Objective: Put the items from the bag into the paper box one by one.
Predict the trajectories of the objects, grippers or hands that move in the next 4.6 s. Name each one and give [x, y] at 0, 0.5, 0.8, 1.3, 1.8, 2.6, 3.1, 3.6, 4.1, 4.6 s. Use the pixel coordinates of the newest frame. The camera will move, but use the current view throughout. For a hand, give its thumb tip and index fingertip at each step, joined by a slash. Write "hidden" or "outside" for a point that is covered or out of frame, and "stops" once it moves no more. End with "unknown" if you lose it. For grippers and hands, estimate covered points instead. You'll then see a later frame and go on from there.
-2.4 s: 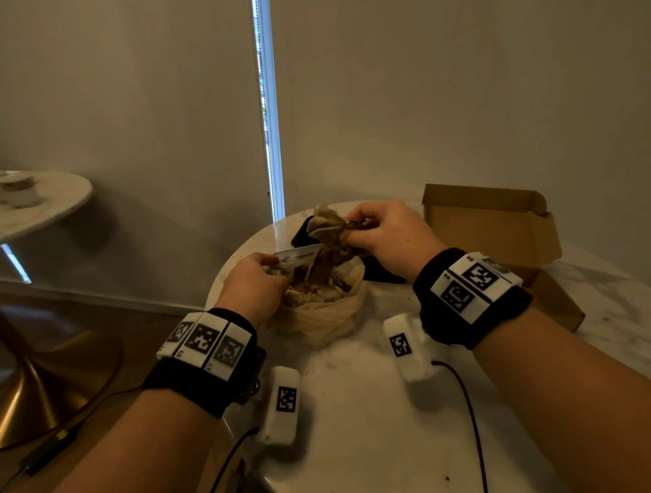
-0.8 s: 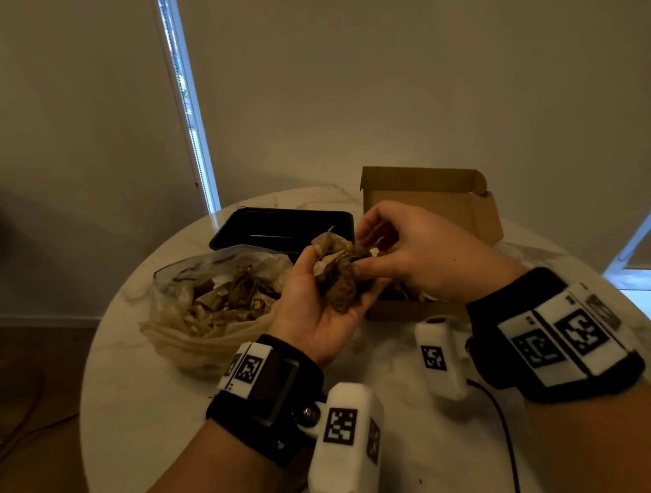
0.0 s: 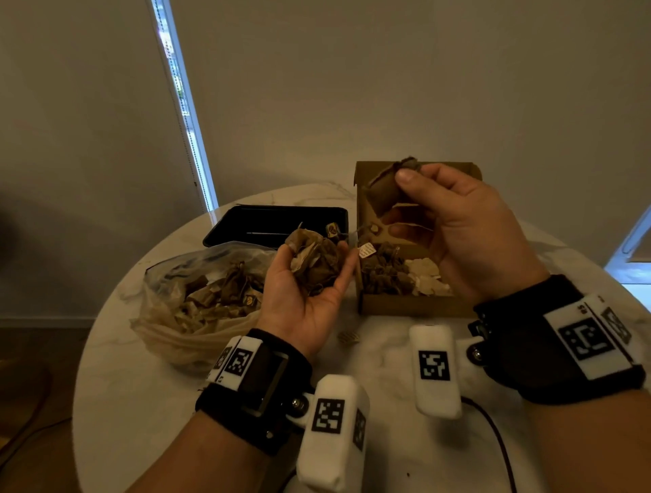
bunch of tea bags: [314, 259] [302, 259] [339, 261] [346, 275] [346, 274] [345, 274] [344, 273] [330, 257] [349, 281] [350, 278]
dark brown tea bag: [388, 185] [403, 184] [370, 234] [367, 248] [368, 245] [366, 242] [365, 241] [351, 234] [368, 259] [378, 248]
left hand: [295, 231]/[325, 229] [296, 234]/[313, 231] [340, 227]/[359, 228] [363, 240]/[364, 235] [362, 239]/[362, 231] [361, 236]/[368, 234] [360, 235]/[367, 230] [335, 225]/[343, 220] [364, 246]/[366, 239] [379, 245]/[375, 231]
right hand: [403, 176]/[393, 179] [415, 175]/[411, 169] [373, 226]/[379, 221] [380, 222]/[362, 212] [378, 228]/[371, 239] [375, 234]/[371, 237] [376, 237]/[365, 241] [384, 236]/[380, 248] [386, 207]/[380, 216] [385, 238]/[385, 250]

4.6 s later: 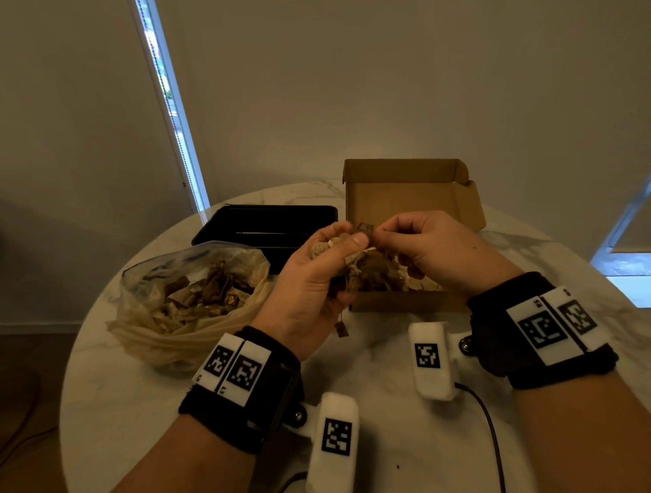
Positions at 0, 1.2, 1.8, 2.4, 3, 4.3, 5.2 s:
bunch of tea bags: [338, 274] [336, 275] [336, 278] [317, 260] [321, 263] [332, 275] [332, 279]
dark brown tea bag: [365, 244] [360, 250] [362, 246] [396, 232] [371, 258] hidden hidden
cream tea bag: hidden hidden hidden hidden hidden [349, 231] [417, 269]
left hand: [365, 241]/[362, 227] [351, 238]/[351, 233] [351, 237]/[354, 238] [311, 227]/[321, 230] [313, 229]/[325, 234] [337, 231]/[348, 240] [342, 243]/[342, 246]
right hand: [373, 235]/[373, 246] [375, 235]/[371, 243] [364, 240]/[362, 242] [399, 223]/[399, 227] [376, 246]/[368, 254] [356, 218]/[352, 224] [424, 255]/[421, 253]

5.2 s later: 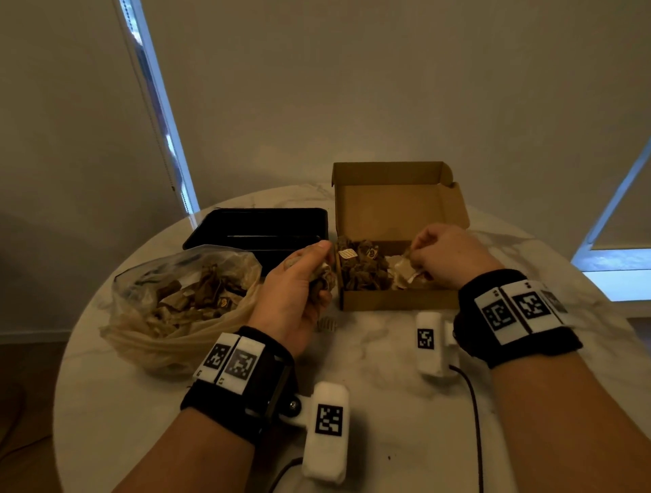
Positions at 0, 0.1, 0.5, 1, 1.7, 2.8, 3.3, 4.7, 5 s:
bunch of tea bags: [323, 280] [324, 280] [325, 281] [320, 278] [329, 281] [329, 286] [304, 275] [324, 281] [321, 279]
cream tea bag: hidden hidden hidden hidden [344, 247] [357, 253] [410, 200] [407, 272] [400, 271]
left hand: [332, 244]/[333, 248] [332, 244]/[334, 246] [332, 244]/[339, 247] [318, 239]/[338, 248] [333, 237]/[352, 249] [346, 250]/[345, 245] [298, 242]/[307, 247] [325, 241]/[332, 247] [313, 237]/[336, 249]
right hand: [411, 255]/[408, 253] [405, 262]/[406, 266] [407, 267]/[418, 273] [403, 258]/[409, 277] [348, 238]/[350, 247] [360, 242]/[362, 244] [420, 196]/[419, 192] [419, 270]/[424, 271] [401, 265]/[416, 287]

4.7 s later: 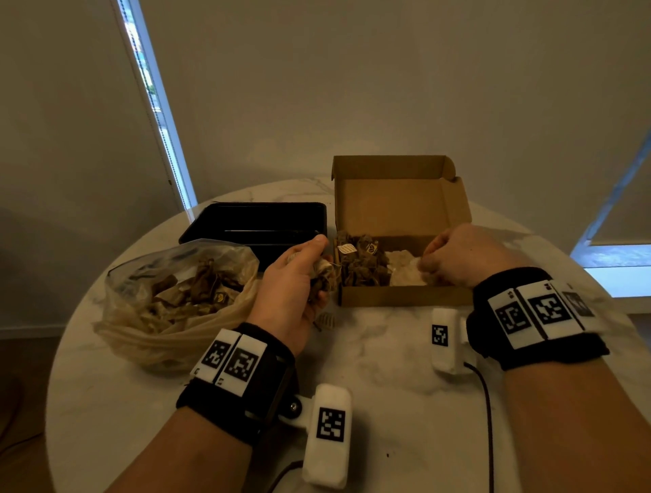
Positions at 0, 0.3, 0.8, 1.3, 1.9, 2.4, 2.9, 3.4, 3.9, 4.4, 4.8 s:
bunch of tea bags: [322, 276] [320, 274] [320, 276] [326, 279] [331, 285] [349, 293] [313, 267] [332, 284] [330, 281] [328, 280] [318, 275]
cream tea bag: hidden hidden [321, 264] [327, 267] [348, 249] [383, 258] [313, 220] [359, 241] [404, 268] stops
cream tea bag: hidden hidden hidden hidden hidden hidden hidden hidden hidden [329, 268] [314, 262]
left hand: [324, 235]/[330, 241] [312, 231]/[334, 244] [315, 231]/[341, 245] [327, 233]/[346, 248] [344, 241]/[356, 246] [375, 264]/[378, 255] [320, 230]/[316, 224] [349, 242]/[351, 235] [336, 236]/[343, 238] [327, 233]/[344, 244] [298, 228]/[335, 241]
right hand: [419, 265]/[424, 266] [400, 260]/[415, 282] [334, 261]/[336, 266] [384, 188]/[377, 198] [432, 156]/[419, 159] [434, 160]/[421, 163] [359, 264]/[360, 270] [365, 225]/[360, 227] [408, 262]/[406, 259] [407, 258]/[406, 254] [362, 231]/[359, 235]

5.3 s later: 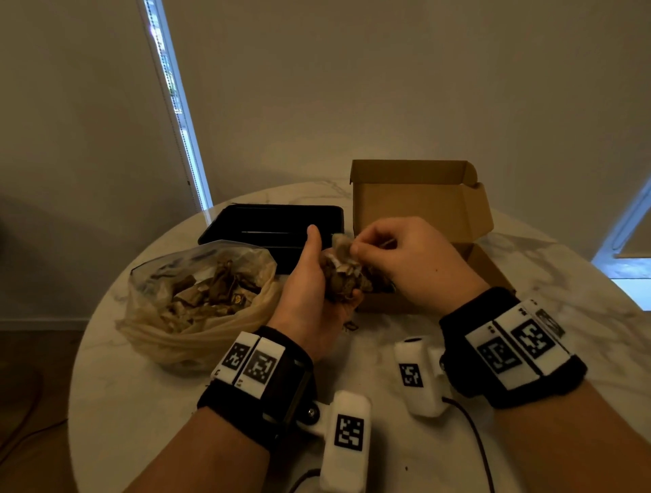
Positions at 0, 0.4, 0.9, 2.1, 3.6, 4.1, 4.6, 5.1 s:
bunch of tea bags: [342, 278] [343, 285] [338, 281] [339, 301] [344, 291] [341, 286] [332, 285] [350, 306]
cream tea bag: [341, 252] [372, 234] [361, 251] [418, 265] hidden hidden hidden hidden
cream tea bag: hidden hidden hidden hidden [374, 232] [358, 243] [392, 218] [423, 271]
left hand: [321, 225]/[366, 242] [351, 234]/[363, 242] [350, 240]/[353, 242] [356, 279]/[355, 266] [353, 238]/[363, 248] [351, 244]/[354, 242] [339, 247]/[341, 249] [372, 277]/[372, 265]
right hand: [349, 243]/[350, 252] [381, 225]/[371, 235] [353, 257]/[355, 259] [416, 257]/[430, 262] [382, 217]/[376, 222] [369, 235]/[365, 243] [405, 216]/[402, 217] [435, 270]/[431, 268]

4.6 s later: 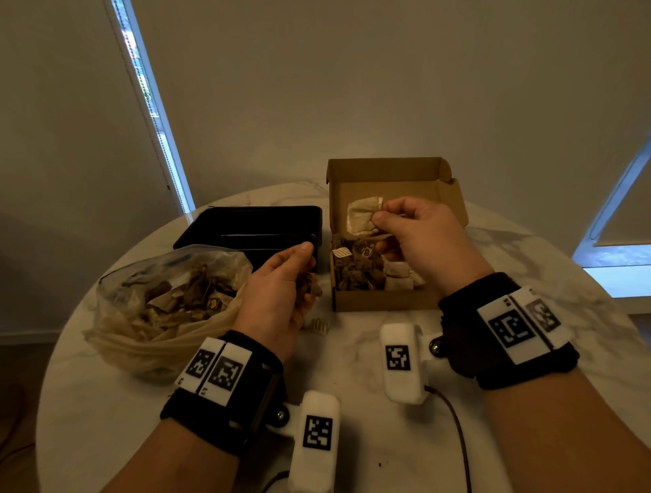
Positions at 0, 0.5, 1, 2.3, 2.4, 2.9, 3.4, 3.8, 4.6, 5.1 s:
bunch of tea bags: [307, 286] [326, 305] [325, 309] [318, 286] [320, 286] [323, 280] [295, 274] [325, 289] [324, 287] [321, 285]
cream tea bag: [364, 217] [399, 267] [400, 269] hidden hidden hidden hidden hidden hidden hidden
dark brown tea bag: hidden hidden hidden hidden hidden [344, 255] [370, 238] [349, 261] [342, 255] [345, 261]
left hand: [313, 247]/[315, 249] [347, 276]/[347, 264] [342, 287]/[347, 265] [307, 230]/[337, 243] [310, 236]/[335, 245] [323, 251]/[336, 257] [295, 238]/[308, 240] [342, 253]/[344, 239] [337, 249]/[337, 240] [335, 249]/[328, 236]
right hand: [377, 214]/[373, 215] [410, 266]/[406, 265] [412, 271]/[409, 277] [324, 284]/[323, 275] [330, 281]/[323, 272] [353, 232]/[339, 226] [368, 216]/[370, 199] [348, 239]/[340, 224] [342, 242]/[345, 251] [342, 249]/[338, 255]

